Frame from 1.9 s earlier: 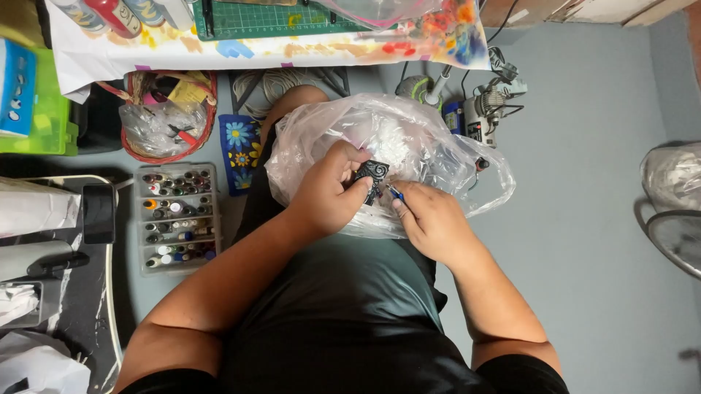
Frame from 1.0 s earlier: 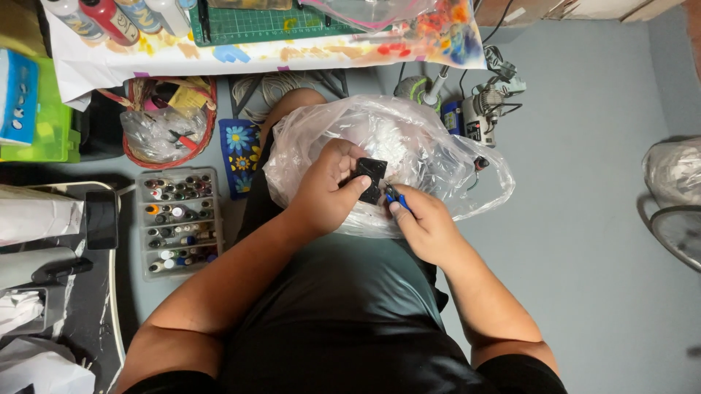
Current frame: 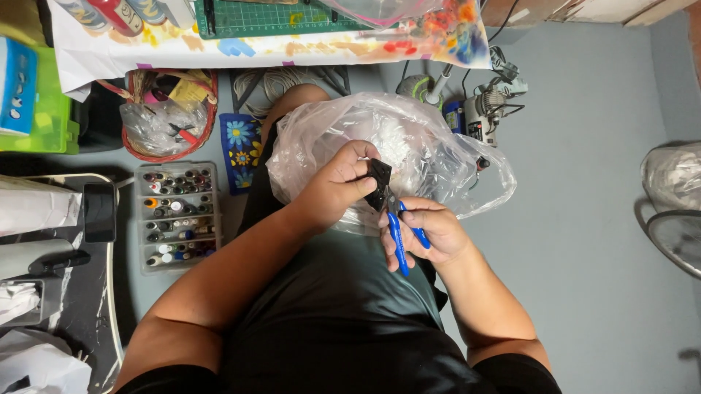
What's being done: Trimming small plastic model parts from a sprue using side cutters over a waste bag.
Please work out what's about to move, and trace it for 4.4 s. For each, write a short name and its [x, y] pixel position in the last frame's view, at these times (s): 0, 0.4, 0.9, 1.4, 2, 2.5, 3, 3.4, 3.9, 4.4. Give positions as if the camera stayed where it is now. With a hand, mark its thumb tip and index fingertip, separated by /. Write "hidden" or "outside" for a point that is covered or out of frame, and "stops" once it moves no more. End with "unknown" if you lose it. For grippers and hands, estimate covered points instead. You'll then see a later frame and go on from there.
black patterned plastic model part: [378, 181] [381, 186] [383, 194] [382, 187] [382, 186] [381, 188] [395, 170] [405, 156] [401, 172] [428, 162]
blue-handled side cutters: [399, 223] [400, 223] [407, 217] [406, 203] [403, 205] [404, 200] [427, 164] [446, 149] [442, 165] [476, 161]
left hand: [372, 180]/[377, 158] [376, 184]/[381, 163] [378, 191]/[394, 175] [379, 185]/[384, 170] [379, 184]/[379, 170] [380, 187]/[380, 171] [390, 167]/[407, 147] [393, 328]/[449, 325] [366, 245]/[394, 202] [405, 188]/[403, 133]
right hand: [407, 216]/[382, 213] [405, 217]/[389, 210] [406, 218]/[396, 226] [406, 208]/[396, 204] [404, 207]/[391, 201] [403, 204]/[395, 203] [402, 171]/[410, 159] [422, 152]/[435, 142] [417, 169]/[428, 164] [447, 161]/[459, 151]

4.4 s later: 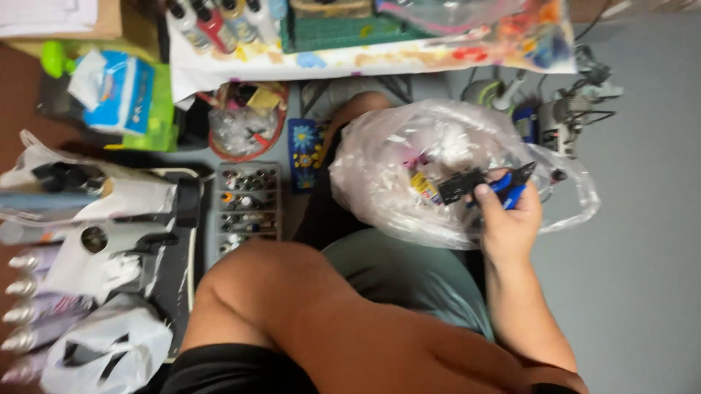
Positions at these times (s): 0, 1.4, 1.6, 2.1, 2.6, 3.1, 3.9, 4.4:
black patterned plastic model part: [461, 186] [411, 179] [413, 181] stops
blue-handled side cutters: [512, 185] [480, 220] [451, 204] [443, 204] [443, 206] [444, 205] [441, 206] [444, 213]
left hand: [431, 215]/[427, 164] [414, 183]/[412, 186] [418, 182]/[415, 188] [416, 185]/[413, 186] [418, 186]/[416, 187] [408, 183]/[402, 179] [414, 184]/[412, 187] [413, 188]/[414, 189]
right hand: [480, 185]/[493, 174] [490, 217]/[475, 199] [448, 209]/[440, 191] [439, 210]/[440, 190] [437, 211]/[435, 194] [441, 211]/[434, 208] [436, 212]/[440, 194] [441, 217]/[437, 223]

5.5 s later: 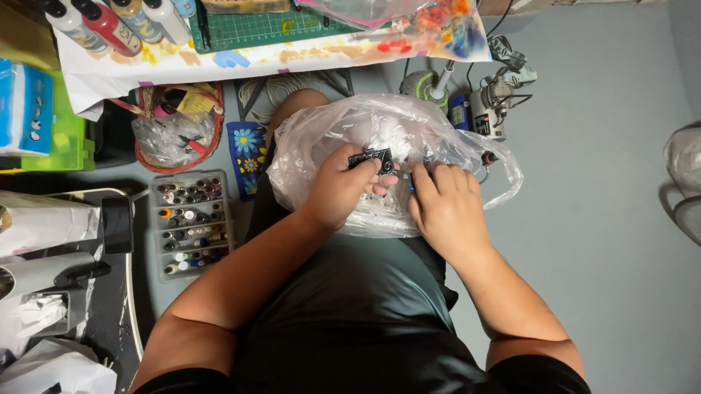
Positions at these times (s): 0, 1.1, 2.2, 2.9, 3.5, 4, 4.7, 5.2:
blue-handled side cutters: [412, 184] [415, 197] [417, 190] [416, 181] [422, 197] [418, 181] [409, 192] [409, 190]
right hand: [415, 188]/[417, 165] [409, 195]/[409, 181] [415, 187]/[419, 165] [418, 176]/[420, 157] [407, 197]/[408, 186] [417, 186]/[403, 167] [400, 192]/[409, 164] [401, 190]/[415, 162]

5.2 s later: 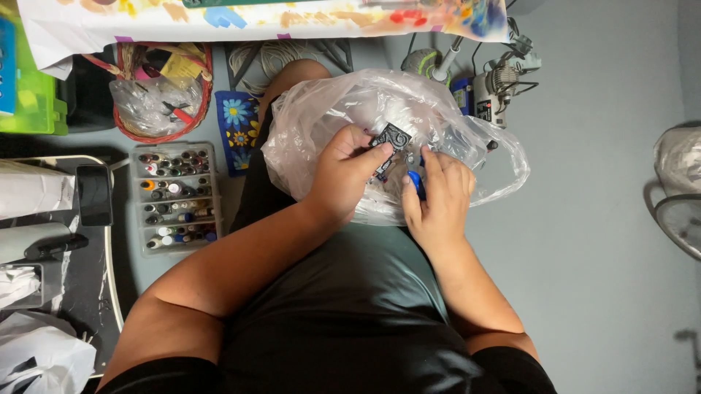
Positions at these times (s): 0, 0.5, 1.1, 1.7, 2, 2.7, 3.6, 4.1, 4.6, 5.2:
black patterned plastic model part: [390, 143] [388, 148] [389, 150] [384, 151] [388, 152] [394, 154] [395, 153] [394, 157] [395, 154] [391, 153]
blue-handled side cutters: [415, 178] [416, 176] [416, 179] [422, 191] [418, 185] [423, 183] [425, 180] [425, 184] [434, 185] [416, 177]
left hand: [389, 145]/[375, 148] [395, 146]/[395, 140] [387, 148]/[387, 147] [384, 146]/[380, 147] [383, 149]/[381, 147] [388, 150]/[388, 143] [386, 153]/[386, 142] [384, 155]/[387, 147] [382, 153]/[382, 147] [388, 159]/[388, 143]
right hand: [406, 178]/[424, 149] [410, 175]/[424, 150] [410, 176]/[425, 150] [413, 188]/[421, 161] [409, 183]/[421, 155] [416, 180]/[422, 155] [417, 178]/[420, 156] [414, 190]/[416, 171] [422, 188]/[426, 164] [412, 181]/[420, 156]

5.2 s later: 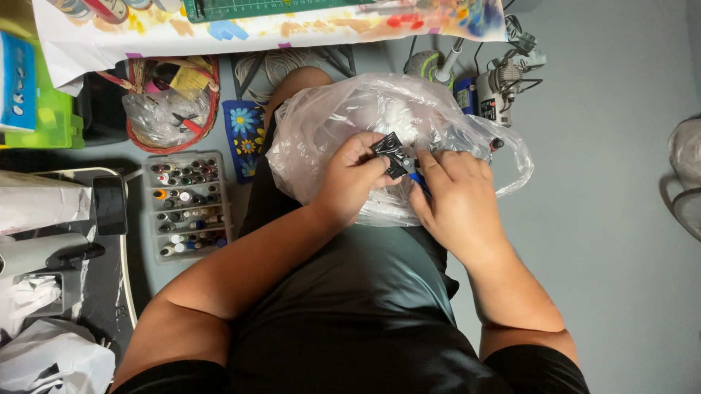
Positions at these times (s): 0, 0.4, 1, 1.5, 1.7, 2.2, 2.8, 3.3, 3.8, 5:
blue-handled side cutters: [416, 176] [417, 167] [416, 165] [421, 171] [425, 171] [429, 171] [431, 172] [434, 185] [429, 183] [418, 204]
right hand: [413, 181]/[420, 156] [413, 177]/[423, 150] [412, 176]/[423, 150] [418, 177]/[420, 155] [423, 179]/[421, 164] [427, 178]/[423, 158] [429, 181]/[413, 168] [425, 192]/[418, 174] [423, 185]/[422, 167] [427, 195]/[400, 190]

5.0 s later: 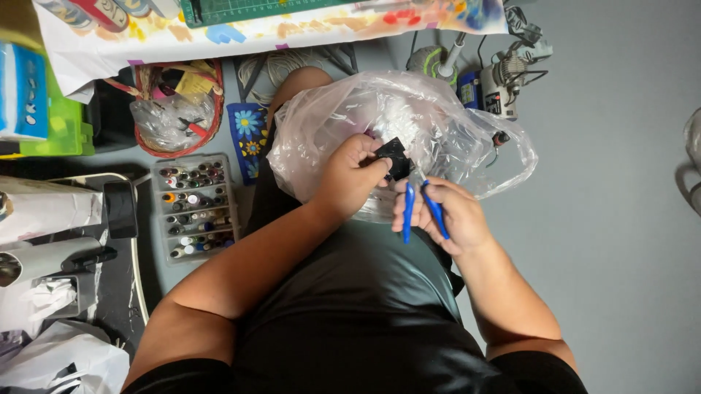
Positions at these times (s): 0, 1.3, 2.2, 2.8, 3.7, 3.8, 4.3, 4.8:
blue-handled side cutters: [421, 200] [415, 200] [409, 202] [433, 186] [414, 212] [413, 212] [412, 210] [420, 200]
left hand: [387, 161]/[385, 151] [390, 168]/[391, 140] [387, 164]/[393, 142] [387, 167]/[394, 142] [383, 164]/[388, 138] [383, 165]/[389, 140] [386, 169]/[389, 145] [384, 163]/[384, 140]
right hand: [429, 191]/[402, 187] [422, 187]/[400, 181] [414, 182]/[402, 183] [437, 181]/[419, 180] [421, 204]/[402, 210] [420, 203]/[401, 209] [418, 200]/[401, 204] [426, 198]/[405, 200]

